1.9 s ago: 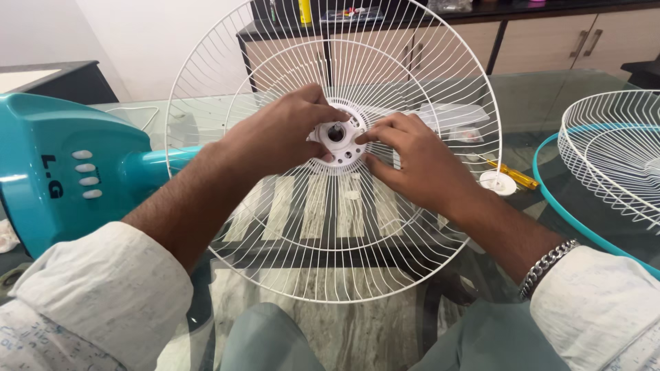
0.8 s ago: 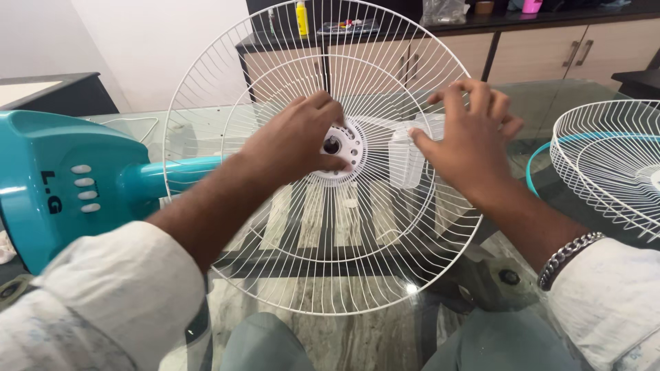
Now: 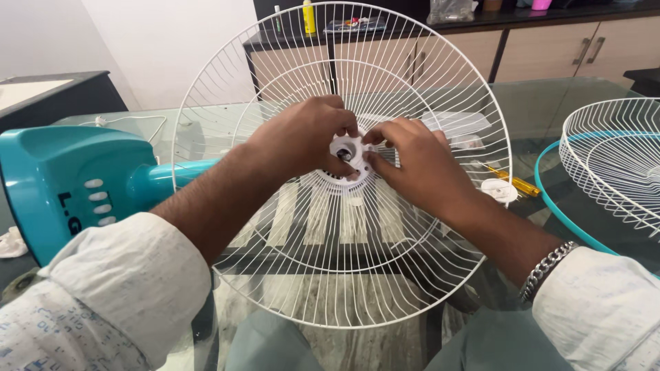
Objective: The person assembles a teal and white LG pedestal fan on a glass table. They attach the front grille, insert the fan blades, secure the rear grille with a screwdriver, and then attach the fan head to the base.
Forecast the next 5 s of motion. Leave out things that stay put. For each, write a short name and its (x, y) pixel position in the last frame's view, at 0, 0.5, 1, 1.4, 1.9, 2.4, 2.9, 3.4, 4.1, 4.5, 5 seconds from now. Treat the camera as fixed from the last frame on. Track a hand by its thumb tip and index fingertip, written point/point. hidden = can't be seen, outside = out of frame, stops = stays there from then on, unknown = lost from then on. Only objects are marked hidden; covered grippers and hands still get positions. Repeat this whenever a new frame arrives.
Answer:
white wire rear grille with open hub: (343, 160) (345, 158) (350, 172) (351, 173) (349, 174) (350, 173) (353, 172) (351, 179) (322, 200) stops
teal fan base with white motor: (115, 193) (115, 193) (115, 193) (115, 193) (115, 193) (115, 193) (115, 193) (126, 193) (87, 196) (88, 191) (82, 186)
white plastic ring lock nut: (348, 154) (350, 149) (352, 169) (351, 171) (344, 175) (347, 175) (351, 176) (349, 183) (409, 128) (473, 149) (484, 172)
left hand: (350, 178)/(351, 138) (358, 177)/(347, 133) (345, 178)/(332, 124) (226, 110)/(194, 89) (201, 124)/(216, 127) (193, 122)/(216, 135) (213, 166)/(221, 149) (247, 201)/(228, 166) (208, 196)/(186, 166) (194, 192)/(180, 162) (156, 163)/(176, 158)
right hand: (364, 161)/(369, 144) (365, 156)/(364, 137) (350, 172)/(354, 149) (350, 169)/(346, 155) (348, 173)/(335, 156) (349, 176)/(331, 166) (344, 206)/(333, 168) (338, 217)/(329, 175) (388, 140)/(392, 130) (432, 169)/(471, 137) (453, 181)/(470, 178)

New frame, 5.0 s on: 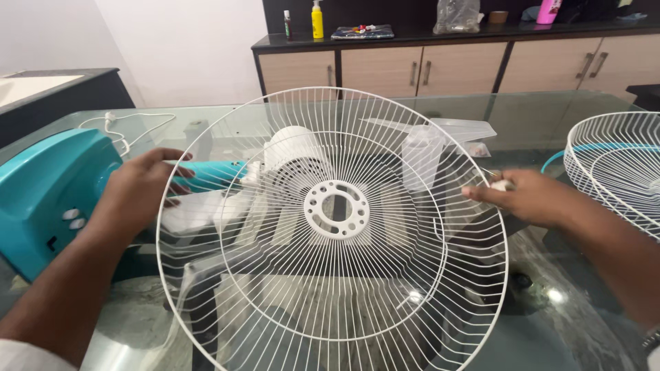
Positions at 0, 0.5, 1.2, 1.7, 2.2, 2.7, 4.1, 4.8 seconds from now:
white wire rear grille with open hub: (336, 210) (332, 203) (506, 124) (597, 147) (651, 167) outside outside outside
white wire front grille with teal centre: (622, 170) (622, 170) outside outside outside outside outside outside
white plastic ring lock nut: (501, 187) hidden hidden outside hidden hidden outside outside
left hand: (173, 166)/(191, 161) (176, 176)/(197, 171) (329, 148)/(339, 138) (398, 150)/(406, 144) (442, 162)/(453, 165) (537, 175)/(548, 186) (514, 131)/(532, 146) (495, 139)/(507, 151)
right hand: (470, 195)/(486, 191) (489, 178)/(497, 208) outside outside outside outside outside outside

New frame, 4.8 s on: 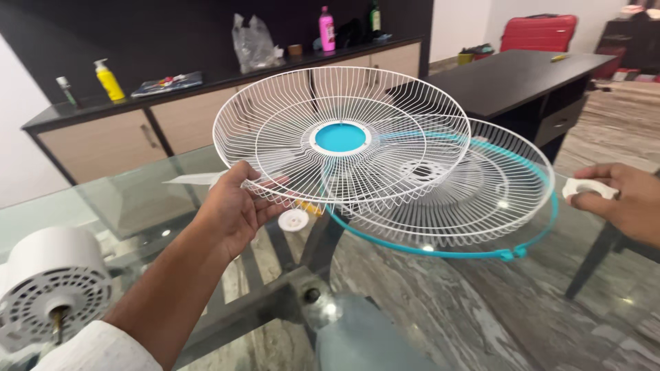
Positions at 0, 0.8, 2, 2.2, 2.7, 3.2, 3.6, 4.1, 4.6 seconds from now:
white wire front grille with teal centre: (340, 138) (407, 142) (203, 189) (211, 195) (170, 236) (183, 280) (192, 289) (159, 285) (152, 272)
teal fan base with white motor: (54, 286) (54, 286) (54, 286) (54, 286) outside outside outside outside outside
white plastic ring lock nut: (588, 191) (587, 238) hidden hidden hidden hidden hidden hidden hidden
left hand: (255, 172)/(276, 177) (316, 178)/(324, 180) outside/(45, 265) outside outside outside outside outside outside
right hand: (575, 199)/(582, 175) (576, 226)/(609, 212) (361, 190)/(346, 195) (350, 192)/(337, 198) (321, 195)/(308, 206) (339, 229)/(325, 243) (342, 243)/(333, 258) (319, 187)/(327, 191) (324, 216)/(323, 194)

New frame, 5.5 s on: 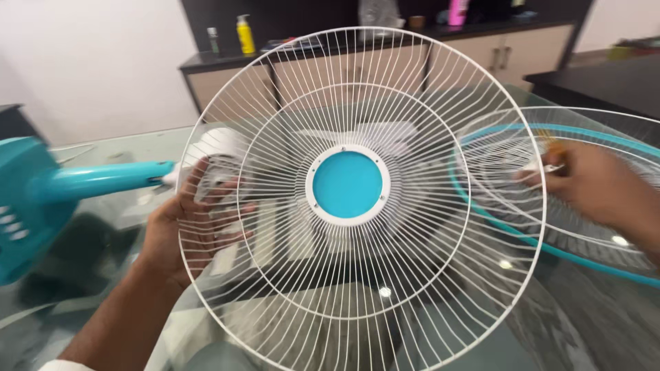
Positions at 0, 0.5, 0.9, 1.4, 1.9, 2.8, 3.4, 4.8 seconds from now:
white wire front grille with teal centre: (348, 185) (433, 149) (465, 153) (417, 159) (332, 192) (303, 229) (333, 241) (305, 166)
round white blade cap: (536, 168) outside outside outside hidden hidden hidden hidden
yellow screwdriver: (553, 149) outside outside outside (513, 196) (337, 286) (381, 247) (328, 216)
left hand: (199, 200)/(209, 158) (298, 151)/(304, 114) (331, 152)/(334, 115) (283, 169)/(284, 131) (188, 223)/(190, 175) (142, 225)/(183, 220) (192, 231)/(214, 211) (189, 259)/(182, 202)
right hand: (530, 182)/(555, 180) outside outside outside (447, 198)/(483, 203) (341, 347)/(346, 279) (373, 261)/(393, 259) (343, 195)/(350, 190)

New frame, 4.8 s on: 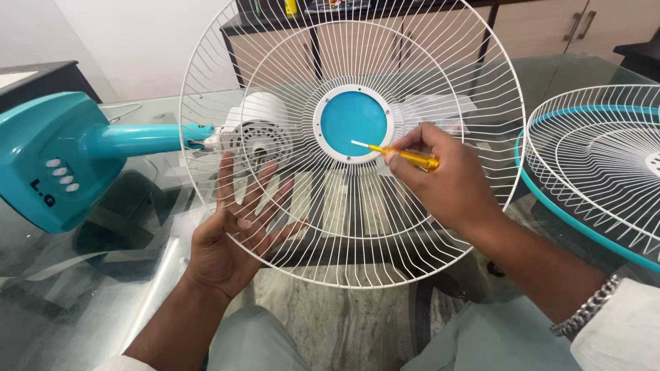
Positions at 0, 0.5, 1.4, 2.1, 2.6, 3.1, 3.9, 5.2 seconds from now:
yellow screwdriver: (404, 156) (381, 77) (365, 73) (368, 63) (359, 75) (377, 40) (382, 152) (371, 159)
left hand: (237, 206)/(230, 153) (231, 212)/(223, 151) (256, 229)/(225, 148) (259, 233)/(227, 149) (258, 225)/(229, 150) (256, 223)/(230, 149) (228, 198)/(234, 155) (250, 206)/(233, 152)
right hand: (391, 157)/(399, 153) (366, 82)/(376, 78) (344, 81)/(358, 77) (363, 79)/(357, 69) (374, 82)/(362, 87) (380, 41)/(388, 41) (381, 159)/(382, 152) (376, 162)/(384, 158)

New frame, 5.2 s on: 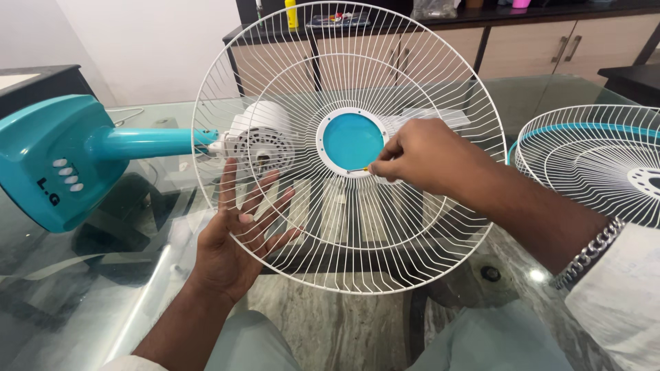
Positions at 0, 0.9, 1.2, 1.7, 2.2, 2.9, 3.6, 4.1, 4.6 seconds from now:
yellow screwdriver: (369, 168) (371, 150) (367, 153) (366, 146) (397, 113) (352, 160) (346, 151) (355, 147) (403, 129)
right hand: (374, 170)/(382, 167) (381, 155)/(366, 160) (370, 158)/(357, 132) (370, 157)/(365, 142) (384, 146)/(397, 134) (350, 181)/(367, 173) (353, 179)/(362, 168) (362, 172)/(369, 161) (393, 154)/(396, 149)

